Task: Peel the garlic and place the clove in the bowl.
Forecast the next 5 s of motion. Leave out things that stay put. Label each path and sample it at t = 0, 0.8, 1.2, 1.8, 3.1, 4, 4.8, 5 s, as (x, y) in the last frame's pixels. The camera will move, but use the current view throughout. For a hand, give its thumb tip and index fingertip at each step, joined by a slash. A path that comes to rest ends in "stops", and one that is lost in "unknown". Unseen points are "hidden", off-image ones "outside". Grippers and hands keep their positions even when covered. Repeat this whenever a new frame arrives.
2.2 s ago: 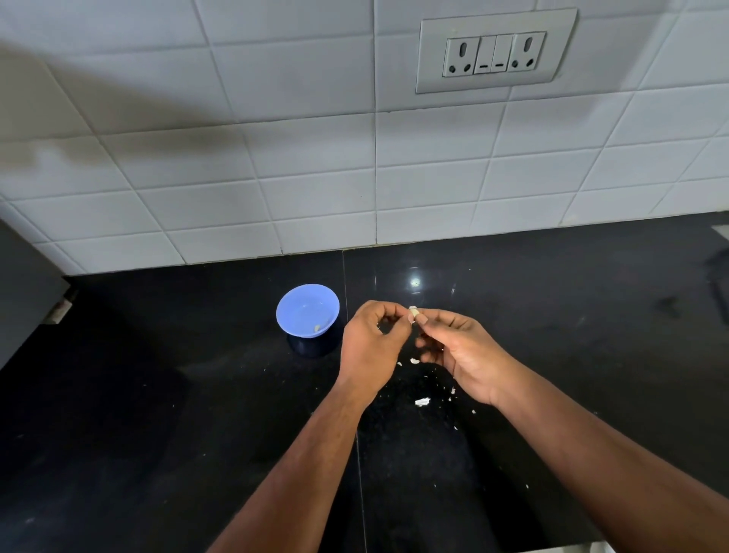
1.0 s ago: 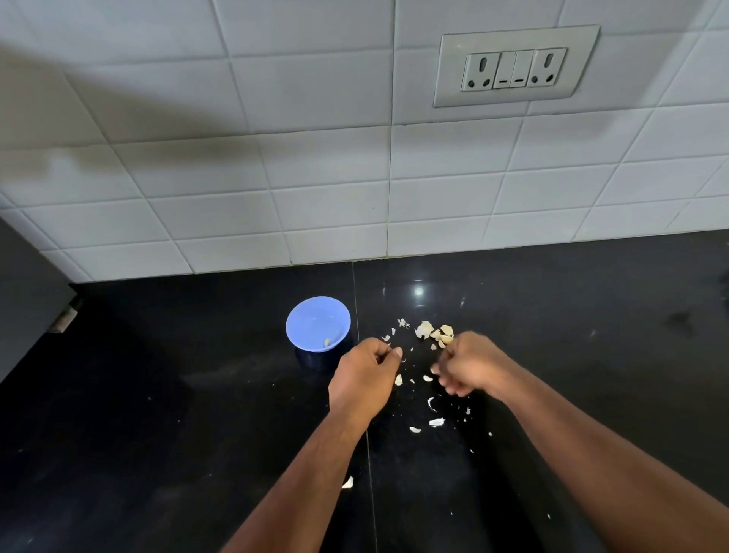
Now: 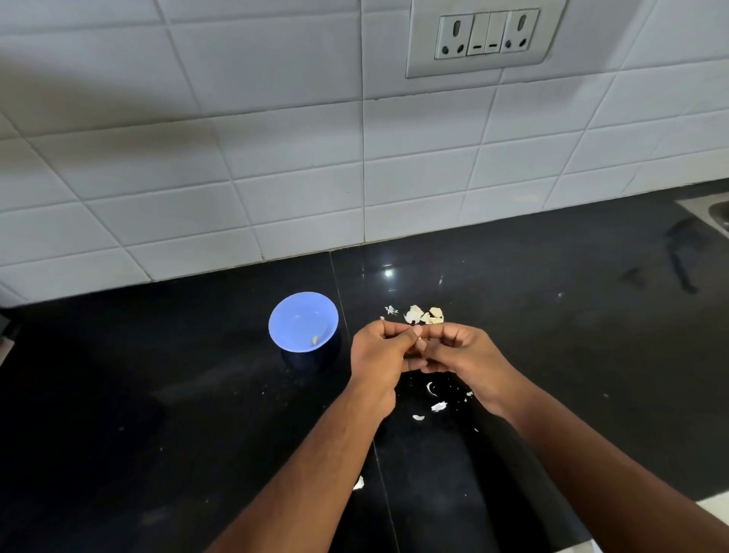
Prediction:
small garlic clove: (417, 332) (424, 315) (411, 320) hidden (441, 282) (441, 280) (441, 279) (449, 274)
left hand: (418, 330)/(413, 333) (421, 316)/(431, 326) (414, 318)/(411, 325) (365, 319)/(369, 317) (442, 283)/(440, 288) (439, 281)/(444, 289) (424, 283)/(439, 287) (427, 295)/(441, 304)
right hand: (420, 344)/(412, 337) (436, 316)/(422, 318) (418, 321)/(409, 319) (416, 340)/(411, 345) (450, 287)/(441, 278) (452, 281)/(446, 272) (452, 278)/(442, 275) (458, 275)/(447, 271)

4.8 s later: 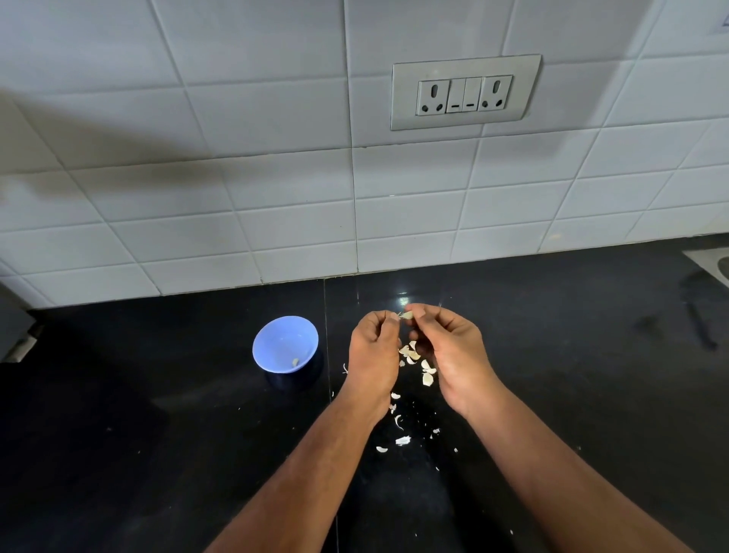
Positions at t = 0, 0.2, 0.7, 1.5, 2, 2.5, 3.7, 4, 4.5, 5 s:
small garlic clove: (407, 315) (413, 310) (409, 324) (404, 330) (398, 326) (390, 331) (403, 332) stops
left hand: (391, 317)/(405, 322) (393, 329)/(403, 338) (410, 329)/(409, 328) (403, 329)/(399, 344) (396, 327)/(395, 340) (387, 338)/(388, 347) (406, 334)/(404, 336) (402, 336)/(403, 338) (389, 333)/(389, 336) (378, 341)/(379, 334)
right hand: (417, 314)/(407, 311) (422, 312)/(411, 308) (420, 321)/(412, 310) (414, 329)/(404, 324) (403, 329)/(391, 317) (396, 330)/(385, 325) (408, 332)/(402, 336) (408, 337)/(400, 339) (401, 337)/(391, 337) (400, 342)/(396, 334)

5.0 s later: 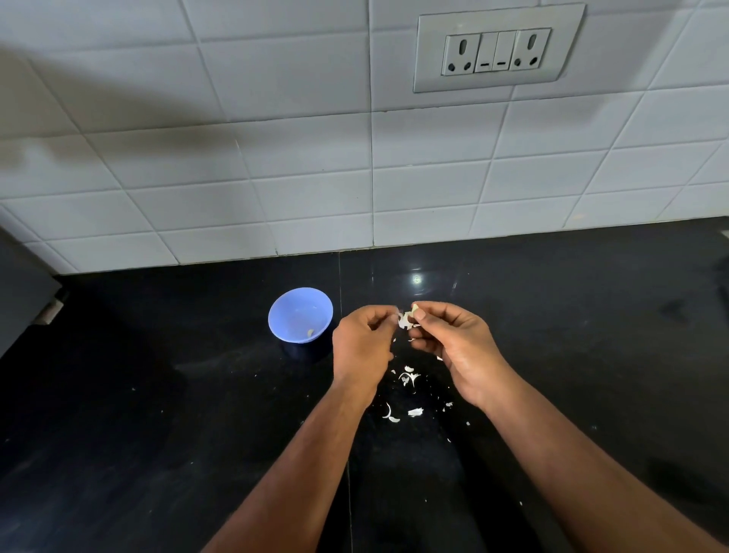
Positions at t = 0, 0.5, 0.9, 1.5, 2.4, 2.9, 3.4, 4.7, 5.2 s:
left hand: (393, 314)/(395, 307) (406, 314)/(413, 307) (412, 314)/(418, 305) (404, 306)/(418, 306) (404, 309)/(406, 300) (406, 307)/(407, 302) (405, 309)/(401, 307) (401, 311)/(415, 328) (397, 306)/(413, 326)
right hand: (416, 315)/(412, 308) (420, 313)/(412, 311) (419, 311)/(412, 309) (424, 304)/(409, 288) (420, 308)/(410, 296) (417, 308)/(410, 300) (415, 311)/(406, 302) (417, 303)/(403, 319) (414, 311)/(398, 305)

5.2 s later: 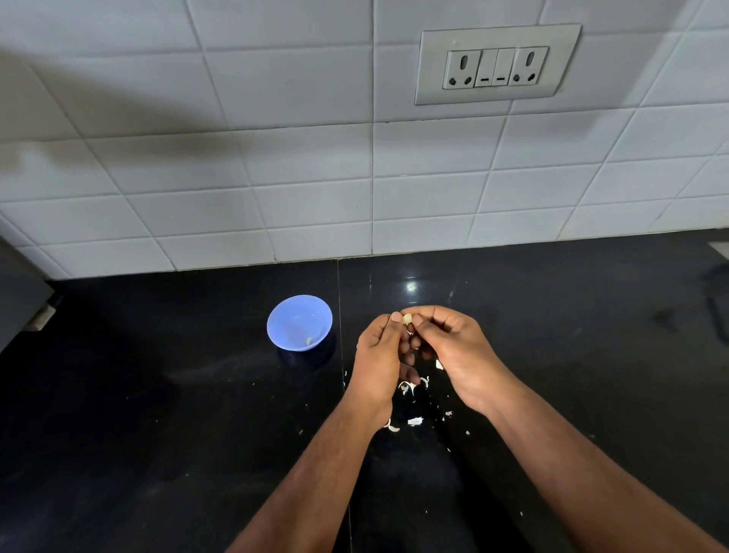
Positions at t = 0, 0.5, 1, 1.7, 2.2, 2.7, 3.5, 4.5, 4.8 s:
small garlic clove: (407, 318) (406, 311) (406, 315) (389, 328) (402, 333) (407, 332) (379, 327) (317, 330) (317, 330)
left hand: (399, 314)/(415, 335) (399, 310)/(411, 324) (405, 325)/(408, 312) (394, 332)/(385, 328) (399, 341)/(400, 334) (409, 331)/(398, 331) (379, 330)/(381, 329) (279, 313)/(283, 326) (340, 322)/(339, 332)
right hand: (415, 320)/(400, 314) (414, 315)/(405, 307) (414, 318)/(409, 321) (423, 341)/(407, 335) (405, 329)/(398, 330) (412, 330)/(398, 327) (392, 340)/(388, 318) (453, 336)/(443, 335) (437, 335)/(438, 337)

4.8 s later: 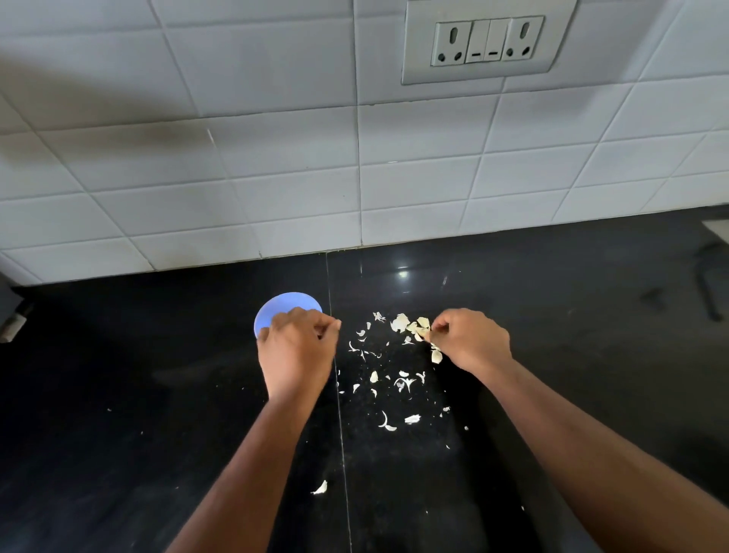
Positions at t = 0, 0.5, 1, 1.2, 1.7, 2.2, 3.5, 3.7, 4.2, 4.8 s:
small garlic clove: (431, 339) (425, 328) (405, 339) (396, 344) (395, 344) (394, 344) (396, 326) (396, 327) (405, 326) (403, 325)
left hand: (329, 321)/(329, 331) (396, 335)/(402, 335) (407, 341)/(403, 348) (386, 341)/(387, 346) (365, 348)/(370, 347) (384, 348)/(389, 352) (388, 334)/(401, 337) (386, 333)/(399, 336) (394, 343)/(405, 350) (401, 328)/(409, 347)
right hand: (432, 329)/(433, 330) (426, 319)/(421, 320) (412, 344)/(403, 340) (404, 349)/(398, 346) (413, 353)/(404, 362) (403, 346)/(396, 349) (403, 336)/(393, 315) (407, 327)/(399, 318) (412, 330)/(403, 320) (410, 323)/(401, 340)

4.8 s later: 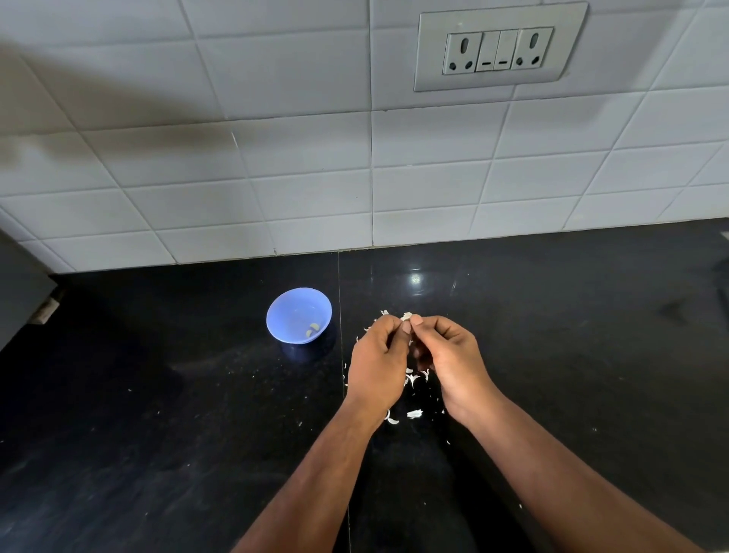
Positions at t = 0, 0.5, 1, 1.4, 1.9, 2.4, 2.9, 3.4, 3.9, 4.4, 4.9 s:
small garlic clove: (408, 320) (417, 327) (402, 317) (404, 315) (404, 320) (420, 303) (417, 314) (408, 322) (408, 313) (400, 323) (405, 320)
left hand: (406, 323)/(413, 341) (408, 330)/(417, 346) (398, 326)/(415, 333) (400, 312)/(405, 317) (394, 320)/(404, 326) (388, 334)/(397, 341) (410, 329)/(400, 338) (402, 316)/(408, 323) (394, 309)/(405, 319) stops
right hand: (415, 318)/(405, 335) (418, 325)/(407, 339) (408, 322)/(405, 310) (410, 321)/(404, 308) (410, 326)/(400, 313) (423, 309)/(417, 298) (424, 317)/(416, 309) (417, 321)/(405, 319) (417, 317)/(411, 295) (405, 322)/(391, 319) (415, 319)/(407, 313)

